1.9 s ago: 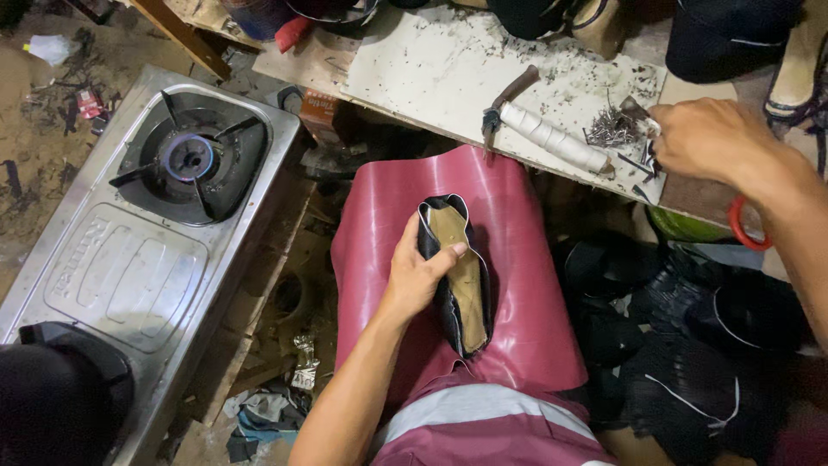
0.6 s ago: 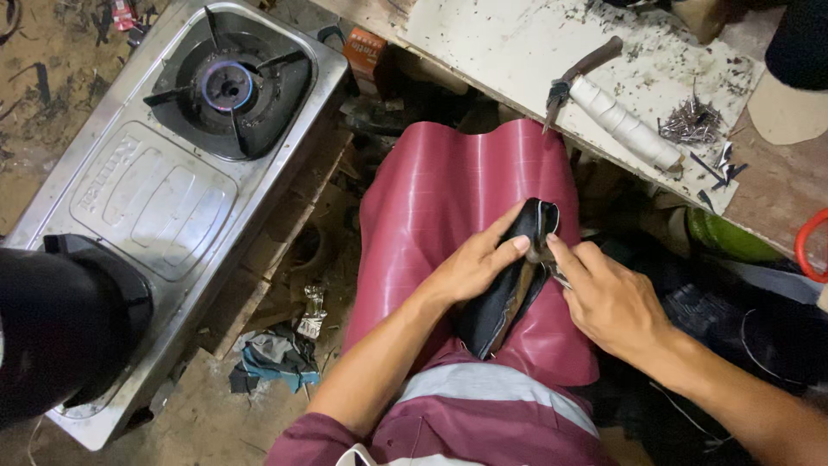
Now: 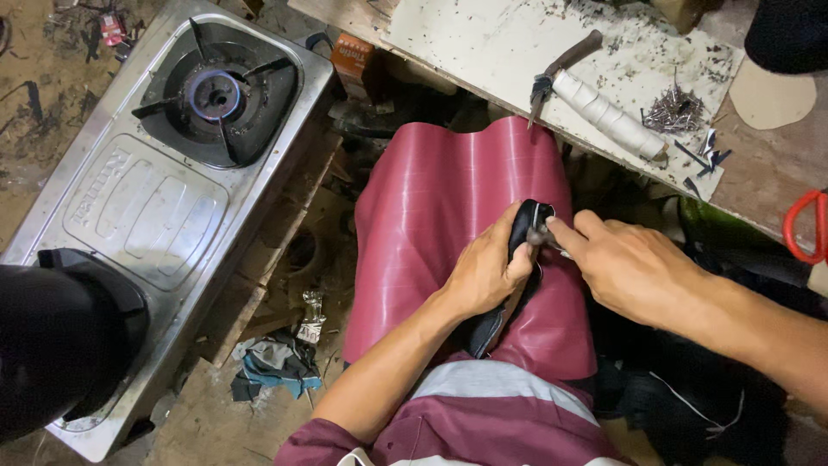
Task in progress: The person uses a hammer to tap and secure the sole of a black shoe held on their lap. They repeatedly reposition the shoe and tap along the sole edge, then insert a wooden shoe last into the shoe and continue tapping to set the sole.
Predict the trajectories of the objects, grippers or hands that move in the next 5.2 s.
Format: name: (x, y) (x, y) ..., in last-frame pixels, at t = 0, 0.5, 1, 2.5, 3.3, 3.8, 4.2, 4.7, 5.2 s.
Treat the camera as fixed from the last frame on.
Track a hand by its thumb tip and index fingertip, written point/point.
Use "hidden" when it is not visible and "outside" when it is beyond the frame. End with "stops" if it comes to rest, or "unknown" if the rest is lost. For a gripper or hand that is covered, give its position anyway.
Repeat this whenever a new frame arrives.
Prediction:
pincers with white handles: (554, 245) (576, 265) (551, 249) (561, 259) (567, 258) (568, 266) (545, 273) (562, 278) (552, 280)
left hand: (529, 248)/(517, 199) (529, 242)/(525, 207) (524, 232)/(527, 204) (531, 230)/(528, 216) (535, 237)/(531, 219) (535, 243)/(532, 227) (523, 246)/(526, 222) (531, 256)/(534, 227) (521, 252)/(522, 227)
right hand: (595, 265)/(556, 220) (572, 272)/(556, 244) (574, 270)/(553, 222) (568, 271)/(558, 223) (577, 281)/(564, 230) (575, 287)/(565, 235) (552, 297)/(556, 247) (575, 304)/(566, 261) (554, 303)/(554, 263)

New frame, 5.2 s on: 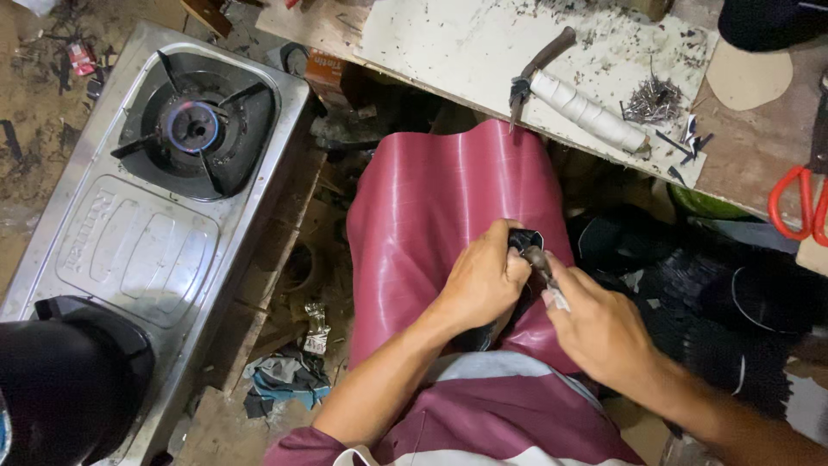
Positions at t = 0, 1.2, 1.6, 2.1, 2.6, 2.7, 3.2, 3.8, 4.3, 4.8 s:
black shoe on a wooden last: (516, 302) (495, 310) (478, 305) (486, 284) (477, 274) (477, 272) (481, 280) (473, 278) (480, 274) (481, 273)
pincers with white handles: (547, 277) (524, 298) (502, 301) (531, 333) stops
hammer with white wrapped handle: (578, 110) (578, 110) (578, 110) (574, 103) (670, 175) (572, 205) (524, 225) (510, 236) (562, 249) (531, 250)
left hand: (514, 255)/(513, 229) (485, 272)/(501, 244) (454, 271)/(466, 248) (475, 200)/(502, 210) (436, 172)/(495, 194) (433, 173)/(492, 191) (439, 175)/(492, 191) (428, 169)/(497, 184) (423, 170)/(495, 180) (431, 168)/(500, 179)
right hand: (551, 301)/(547, 262) (532, 320)/(532, 281) (517, 335)/(516, 290) (554, 158)/(569, 123) (604, 184)/(598, 149) (542, 221)/(537, 198) (519, 246)/(515, 220) (521, 262)/(520, 243) (540, 269)/(534, 256) (532, 265)/(529, 241)

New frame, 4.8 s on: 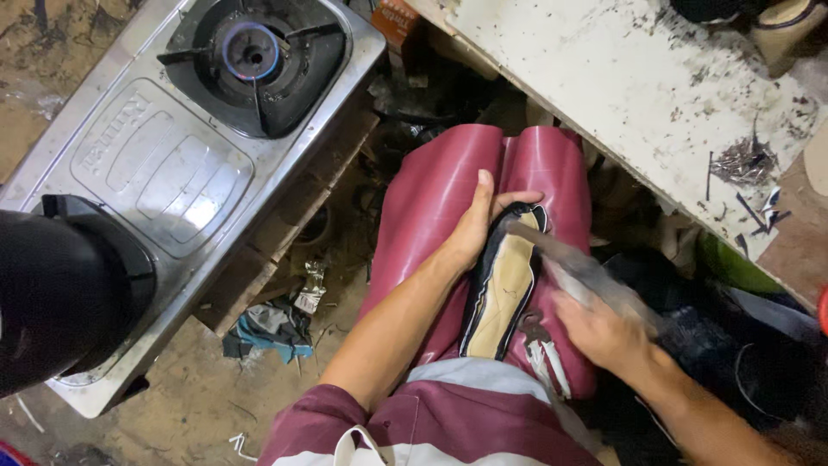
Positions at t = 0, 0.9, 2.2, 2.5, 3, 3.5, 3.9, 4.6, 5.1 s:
black shoe on a wooden last: (503, 283) (495, 290) (535, 302) (555, 319) (550, 305) (524, 240) (523, 248) (526, 255) (527, 265)
pincers with white handles: (543, 353) hidden (568, 347) (600, 342) (597, 324) (560, 246) (544, 269) (553, 265) (547, 272)
hammer with white wrapped handle: (574, 281) (659, 129) (672, 154) stops
left hand: (485, 164)/(548, 194) (520, 216)/(513, 207) (538, 323)/(548, 265) (554, 338)/(569, 282) (553, 326)/(559, 266) (500, 240)/(506, 186) (514, 240)/(522, 198) (514, 268)/(523, 213) (517, 268)/(524, 218)
right hand: (566, 293)/(568, 268) (643, 158)/(669, 122) (574, 366)/(548, 342) (607, 371)/(583, 341) (594, 340)/(592, 291) (599, 261)/(581, 212) (555, 285)/(555, 235) (577, 288)/(566, 233) (583, 303)/(562, 245)

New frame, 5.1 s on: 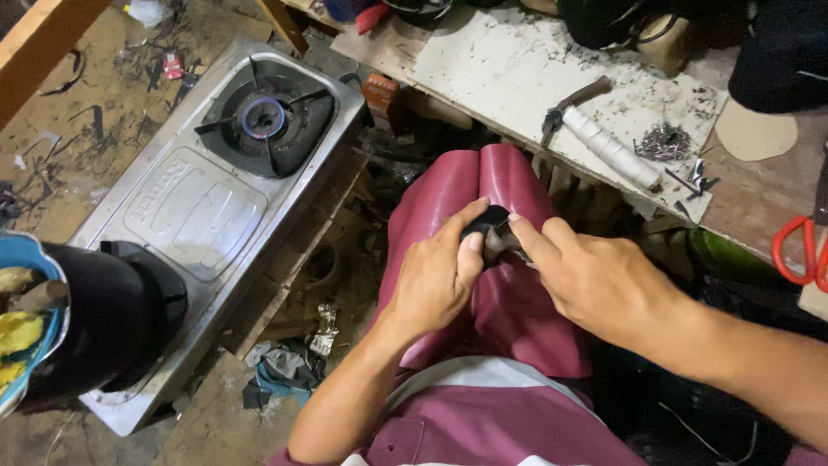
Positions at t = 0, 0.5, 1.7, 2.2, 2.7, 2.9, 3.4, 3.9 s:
black shoe on a wooden last: (489, 233) (486, 244) (482, 257) (481, 262) (481, 263) (479, 263) (473, 270) (470, 270)
pincers with white handles: (515, 247) (508, 266) (498, 310) (498, 320) (490, 329) (488, 336) (490, 358) (486, 339)
left hand: (479, 234)/(482, 197) (475, 251)/(473, 217) (465, 288)/(466, 247) (464, 299)/(466, 260) (462, 307)/(464, 265) (458, 313)/(463, 272) (444, 310)/(445, 271) (448, 317)/(448, 282)
right hand: (552, 270)/(522, 221) (535, 289)/(516, 238) (504, 328)/(496, 275) (497, 342)/(493, 292) (493, 352)/(489, 300) (489, 350)/(488, 299) (483, 365)/(470, 355) (484, 353)/(494, 355)

